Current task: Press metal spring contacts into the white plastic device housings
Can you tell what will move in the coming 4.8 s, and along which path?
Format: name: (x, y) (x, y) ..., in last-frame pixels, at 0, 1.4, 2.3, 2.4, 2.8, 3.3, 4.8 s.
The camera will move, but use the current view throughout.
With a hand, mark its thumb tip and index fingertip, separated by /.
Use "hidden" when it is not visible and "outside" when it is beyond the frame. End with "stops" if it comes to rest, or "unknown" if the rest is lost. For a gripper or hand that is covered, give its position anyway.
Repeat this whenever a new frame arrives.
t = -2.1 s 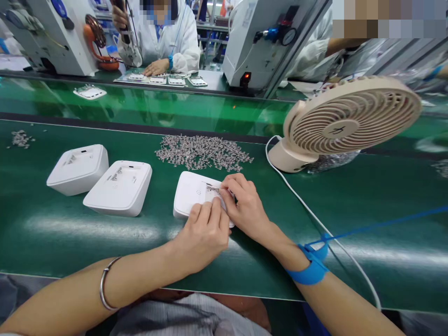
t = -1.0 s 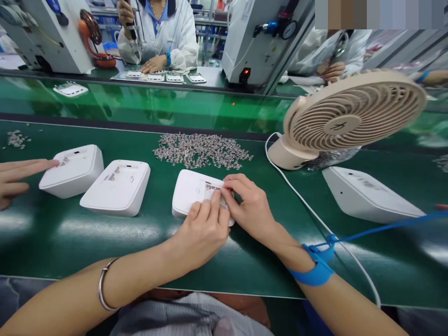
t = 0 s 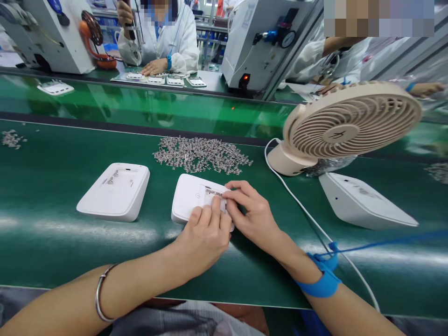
white plastic device housing: (199, 200) (91, 163) stops
white plastic device housing: (363, 201) (365, 200) (243, 228) (241, 226) (239, 225) (232, 214) (187, 205)
left hand: (226, 225)/(222, 208) (165, 173)/(158, 153) (230, 247)/(232, 219) (228, 244)/(230, 217) (227, 244)/(222, 227) (231, 261)/(244, 236) (221, 226)/(212, 205)
right hand: (230, 198)/(220, 197) (347, 192)/(379, 199) (248, 161)/(247, 162) (250, 162)/(250, 164) (262, 164)/(259, 160) (256, 166)/(256, 168) (217, 203)/(207, 199)

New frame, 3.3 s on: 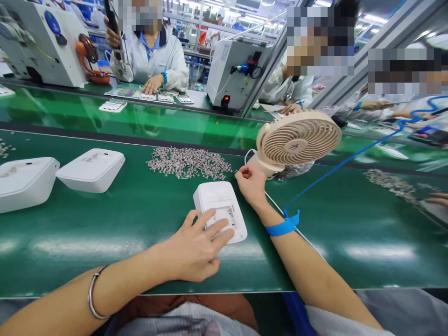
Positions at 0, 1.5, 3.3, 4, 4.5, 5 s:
white plastic device housing: (220, 212) (181, 206) (123, 194) (129, 196) stops
white plastic device housing: hidden (315, 195) (315, 195) (225, 206) (224, 216) (221, 216)
left hand: (221, 256)/(230, 232) (211, 224)/(203, 207) (171, 191)/(153, 190) (225, 235)/(217, 197) (221, 235)/(215, 211) (218, 234)/(218, 213)
right hand: (239, 172)/(239, 174) (207, 204)/(198, 201) (310, 196)/(323, 192) (255, 196)/(252, 201) (225, 177)/(221, 173) (224, 179)/(225, 182)

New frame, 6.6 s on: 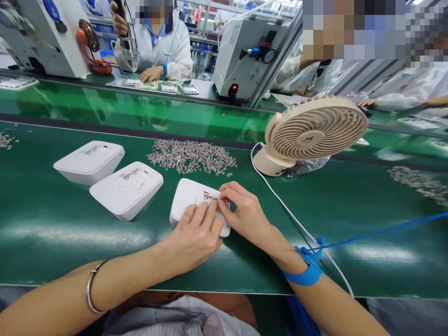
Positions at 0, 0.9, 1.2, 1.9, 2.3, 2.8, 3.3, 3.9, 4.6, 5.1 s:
white plastic device housing: (198, 206) (200, 207) (198, 207) (150, 199) (102, 175) (108, 170) stops
left hand: (220, 233)/(216, 215) (222, 232)/(217, 216) (222, 231)/(219, 212) (179, 195)/(173, 196) (148, 173)/(138, 165) (200, 204)/(199, 187) (202, 202)/(197, 184) (200, 201)/(197, 183) (198, 200)/(194, 182) (195, 197)/(193, 181)
right hand: (222, 197)/(221, 205) (227, 204)/(216, 204) (222, 205)/(215, 205) (221, 189)/(222, 189) (225, 189)/(224, 188) (228, 172)/(223, 174) (235, 172)/(226, 170) (233, 174)/(230, 178) (232, 176)/(236, 177) (291, 164)/(281, 161)

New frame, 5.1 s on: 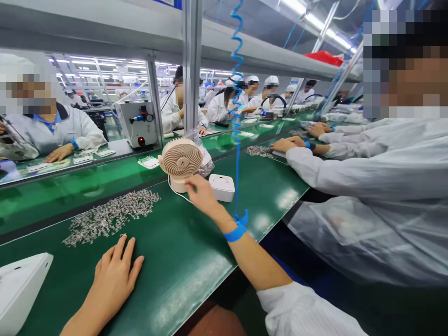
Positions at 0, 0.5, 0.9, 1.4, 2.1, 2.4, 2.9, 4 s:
white plastic device housing: (222, 187) (215, 191) (201, 211) (133, 290) (118, 280) (105, 287) (100, 287) (130, 274)
left hand: (136, 255)/(133, 239) (138, 257)/(135, 240) (140, 258)/(137, 240) (140, 268)/(149, 246) (130, 263)/(130, 249) (130, 261)/(135, 257) (123, 257)/(126, 259) (141, 270)/(133, 257)
right hand: (189, 186)/(183, 187) (217, 198)/(214, 200) (211, 223)/(206, 228) (141, 245)/(142, 244) (141, 246)/(145, 245) (130, 262)/(135, 264) (123, 268)/(125, 256) (139, 248)/(135, 254)

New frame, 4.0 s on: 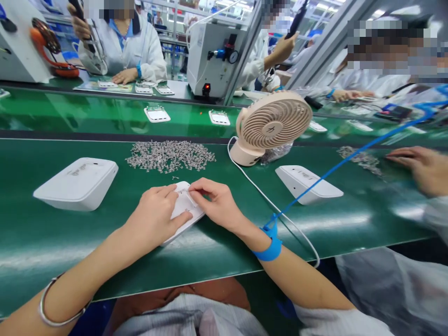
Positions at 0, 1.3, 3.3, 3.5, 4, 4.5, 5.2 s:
white plastic device housing: (182, 211) (180, 213) (60, 187) stops
white plastic device housing: (308, 184) (308, 184) (303, 186) (256, 203) (166, 246) (165, 247) (156, 232)
left hand: (187, 211)/(179, 197) (190, 214)/(180, 198) (148, 191)/(136, 178) (170, 200)/(164, 187) (171, 206)/(173, 189) (171, 227)/(154, 223) (154, 209)/(162, 208)
right hand: (193, 193)/(188, 196) (188, 193)/(182, 196) (294, 190)/(315, 183) (255, 211)/(270, 194) (192, 184)/(194, 188) (182, 181)/(179, 179) (175, 204)/(171, 211)

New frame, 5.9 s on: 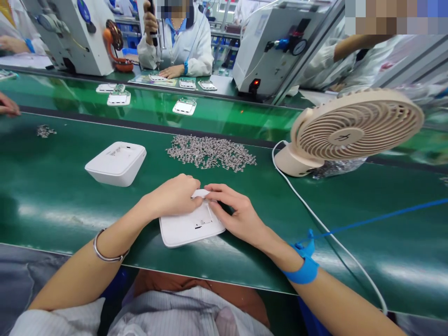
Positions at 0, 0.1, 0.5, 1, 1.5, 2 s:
white plastic device housing: (192, 219) (192, 219) (191, 219) (192, 218) (159, 186) (98, 171)
left hand: (199, 196)/(193, 199) (199, 196)/(195, 199) (199, 196)/(196, 198) (196, 199)/(198, 199) (158, 169)/(153, 160) (160, 154)/(148, 135)
right hand: (214, 201)/(203, 201) (215, 202)/(203, 201) (213, 205)/(201, 204) (209, 199)/(203, 193) (211, 189)/(210, 186) (209, 196)/(205, 194)

